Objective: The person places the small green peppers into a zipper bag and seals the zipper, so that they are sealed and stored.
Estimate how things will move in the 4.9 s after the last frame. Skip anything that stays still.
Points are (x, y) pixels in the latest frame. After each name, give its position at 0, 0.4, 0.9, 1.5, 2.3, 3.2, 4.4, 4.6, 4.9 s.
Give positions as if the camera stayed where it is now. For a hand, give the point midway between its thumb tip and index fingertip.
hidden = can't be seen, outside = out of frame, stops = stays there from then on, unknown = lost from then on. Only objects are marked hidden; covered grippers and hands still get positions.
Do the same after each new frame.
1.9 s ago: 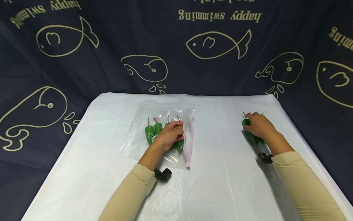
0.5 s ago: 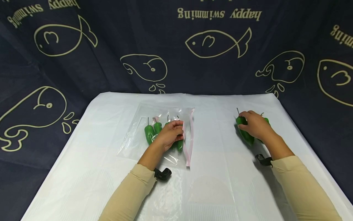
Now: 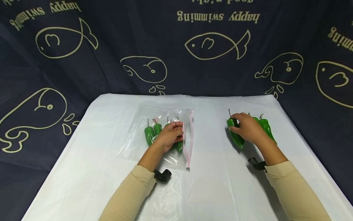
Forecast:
small green pepper: (235, 133) (226, 131) (208, 134) (192, 139) (190, 138) (180, 142) stops
right hand: (232, 123) (222, 122) (205, 124) (191, 130) (191, 131) (185, 131) (238, 120) (244, 119) (251, 119)

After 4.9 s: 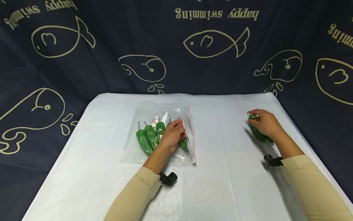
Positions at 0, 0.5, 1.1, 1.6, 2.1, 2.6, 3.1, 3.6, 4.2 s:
small green pepper: (256, 129) (256, 129) (254, 130) (253, 130) (241, 126) (217, 127) (199, 137) (191, 137) (189, 138)
right hand: (250, 117) (254, 117) (253, 120) (252, 121) (241, 116) (218, 117) (197, 127) (190, 128) (188, 129)

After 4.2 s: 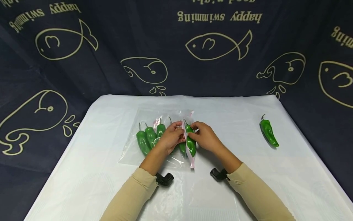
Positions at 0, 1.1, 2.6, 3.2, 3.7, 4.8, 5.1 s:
small green pepper: (190, 140) (180, 146) stops
slim small green pepper: (268, 132) (268, 132) (268, 133) (268, 132) (248, 125) (191, 139) (191, 138)
right hand: (190, 131) (187, 138) (270, 119) (267, 122) (247, 115) (190, 129) (190, 129)

